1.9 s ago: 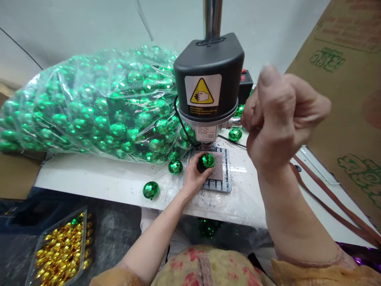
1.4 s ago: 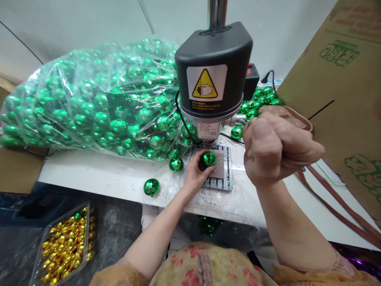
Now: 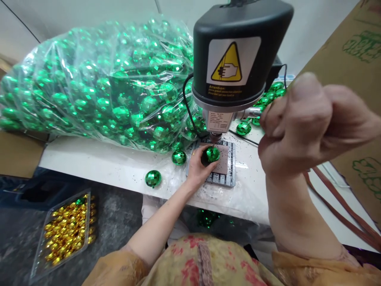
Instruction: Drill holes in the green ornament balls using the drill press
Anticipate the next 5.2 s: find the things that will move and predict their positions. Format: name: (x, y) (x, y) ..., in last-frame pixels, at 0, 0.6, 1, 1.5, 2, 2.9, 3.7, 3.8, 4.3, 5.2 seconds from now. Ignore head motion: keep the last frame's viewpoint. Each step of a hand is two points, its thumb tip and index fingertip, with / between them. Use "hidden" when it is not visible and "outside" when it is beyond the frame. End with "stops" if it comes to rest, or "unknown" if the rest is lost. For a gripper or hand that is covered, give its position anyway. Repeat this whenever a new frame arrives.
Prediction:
drill press feed lever with red knob: (262, 114) (262, 114) (265, 113) (273, 112) (279, 111) (272, 116) (262, 120) (261, 121) (263, 117) (264, 115)
green faceted ornament ball: (212, 154) (203, 216) hidden hidden hidden hidden hidden hidden hidden hidden
green faceted ornament ball: (179, 157) (179, 157) (182, 157) (200, 151) (208, 149) (214, 153) (213, 153) (214, 154) (213, 153) hidden
left hand: (218, 160)/(210, 146) (204, 217)/(212, 211) (183, 164)/(190, 153) (196, 143)/(196, 139) (211, 151)/(203, 141) (216, 160)/(211, 145) (216, 160)/(211, 146) (216, 160)/(211, 146) (217, 159)/(211, 145) (163, 182)/(160, 170)
right hand: (295, 85)/(297, 137) (310, 59)/(301, 124) (304, 67)/(303, 127) (312, 66)/(303, 127) (312, 67)/(299, 130) (293, 101)/(291, 148) (270, 137)/(282, 162) (268, 139)/(280, 163) (281, 118)/(287, 156) unknown

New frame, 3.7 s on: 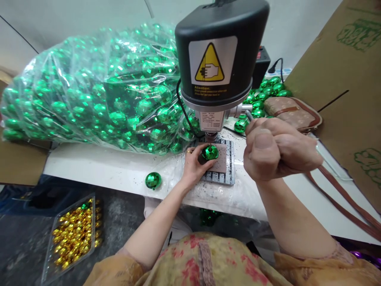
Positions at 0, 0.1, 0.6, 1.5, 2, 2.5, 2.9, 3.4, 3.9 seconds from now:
drill press feed lever with red knob: (250, 118) (250, 119) (251, 114) (249, 113) (255, 111) (262, 106) (263, 105) (261, 105) (253, 113)
green faceted ornament ball: (153, 180) (153, 180) (153, 180) (152, 181) (195, 152) (207, 148) (210, 150) stops
left hand: (214, 159)/(208, 145) (215, 159)/(209, 145) (215, 158)/(209, 145) (163, 184)/(160, 172) (196, 151)/(189, 145) (211, 153)/(202, 139) (215, 158)/(208, 142) (216, 160)/(210, 145) (216, 159)/(209, 145)
right hand: (258, 135)/(273, 159) (256, 136)/(272, 160) (266, 115)/(277, 152) unknown

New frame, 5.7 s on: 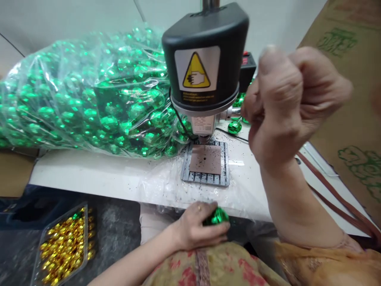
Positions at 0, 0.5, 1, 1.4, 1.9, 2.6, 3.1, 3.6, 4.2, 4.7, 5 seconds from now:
drill press feed lever with red knob: (245, 110) (293, 94) (283, 95) (291, 96) (290, 98) (293, 96) (252, 109) (241, 114) (236, 121) (231, 117) (241, 109)
green faceted ornament ball: (235, 126) (230, 145) (226, 162) (223, 175) (200, 154) (207, 153) (206, 154) (205, 154) (204, 155) (202, 155) (217, 215)
left hand: (223, 236)/(226, 224) (239, 170)/(245, 164) (257, 132)/(258, 121) (217, 180)/(211, 164) (200, 157)/(195, 145) (210, 158)/(202, 146) (210, 161)/(203, 148) (210, 161)/(203, 148) (212, 160)/(204, 149) (211, 159)/(202, 148) (225, 237)/(228, 221)
right hand: (258, 54)/(277, 115) (270, 45)/(276, 106) (260, 48)/(276, 104) (271, 50)/(280, 108) (268, 51)/(268, 112) (265, 49)/(278, 109) (253, 106)/(267, 143) (244, 126)/(263, 153) (238, 142)/(259, 162) (269, 74)/(275, 127) (263, 44)/(278, 114)

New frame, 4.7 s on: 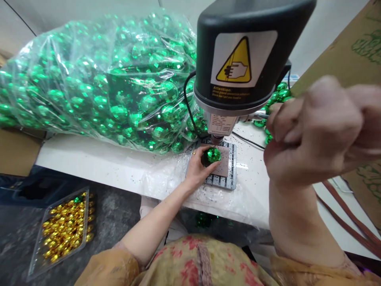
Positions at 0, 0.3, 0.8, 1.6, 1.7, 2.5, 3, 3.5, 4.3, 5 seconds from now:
drill press feed lever with red knob: (267, 118) (288, 110) (368, 104) (360, 105) (361, 106) (347, 107) (299, 111) (275, 120) (268, 121) (367, 104)
green faceted ornament ball: (213, 155) (221, 221) hidden hidden hidden hidden hidden hidden hidden hidden
green faceted ornament ball: hidden hidden hidden (260, 181) (219, 168) (214, 154) (215, 155) (215, 156) (214, 155) (229, 229)
left hand: (219, 160)/(211, 148) (227, 241)/(232, 225) (256, 187)/(266, 183) (270, 184)/(265, 165) (218, 172)/(210, 156) (216, 160)/(211, 146) (218, 161)/(213, 146) (219, 161)/(214, 146) (219, 161)/(214, 146) (227, 226)/(239, 224)

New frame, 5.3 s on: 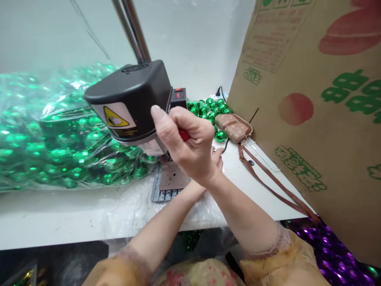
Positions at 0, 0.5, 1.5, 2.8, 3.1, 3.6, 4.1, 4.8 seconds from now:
drill press feed lever with red knob: (183, 135) (181, 135) (182, 139) (162, 139) (166, 143) (167, 144) (171, 146) (160, 146)
green faceted ornament ball: (221, 136) (233, 132) (153, 174) (153, 176) (147, 177) (135, 182) (128, 185) (126, 194)
left hand: (220, 157)/(224, 149) (230, 140)/(231, 132) (164, 174)/(160, 164) (178, 179)/(171, 166) (178, 179)/(172, 167) (178, 180)/(171, 166) (178, 179)/(171, 166) (176, 180)/(167, 169)
right hand: (152, 112)/(184, 142) (149, 110)/(173, 144) (154, 116)/(184, 146) (157, 133)/(186, 160) (162, 147)/(185, 170) (166, 155)/(189, 173) (169, 162)/(189, 179) (155, 123)/(182, 153)

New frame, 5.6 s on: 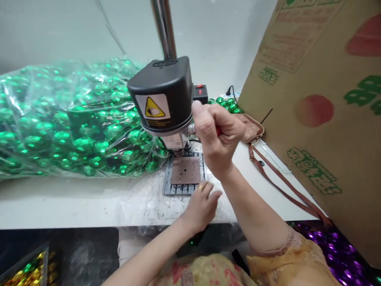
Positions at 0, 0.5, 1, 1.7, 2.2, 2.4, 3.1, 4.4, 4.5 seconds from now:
drill press feed lever with red knob: (214, 131) (212, 134) (218, 133) (216, 136) (217, 136) (217, 129) (195, 135) (189, 138) (190, 138)
green faceted ornament ball: hidden (231, 127) (246, 171) (177, 165) (185, 166) (185, 166) (179, 166) (173, 173) (167, 185)
left hand: (214, 195)/(222, 192) (234, 132)/(233, 125) (242, 173)/(241, 166) (179, 167)/(173, 158) (189, 172)/(182, 160) (190, 173)/(183, 160) (189, 174)/(183, 162) (189, 174)/(181, 162) (189, 185)/(179, 172)
right hand: (194, 106)/(214, 139) (187, 110)/(212, 139) (191, 114)/(216, 142) (194, 114)/(216, 143) (194, 112)/(216, 144) (194, 104)/(214, 137) (195, 140)/(213, 161) (196, 112)/(213, 144) (194, 103)/(213, 139)

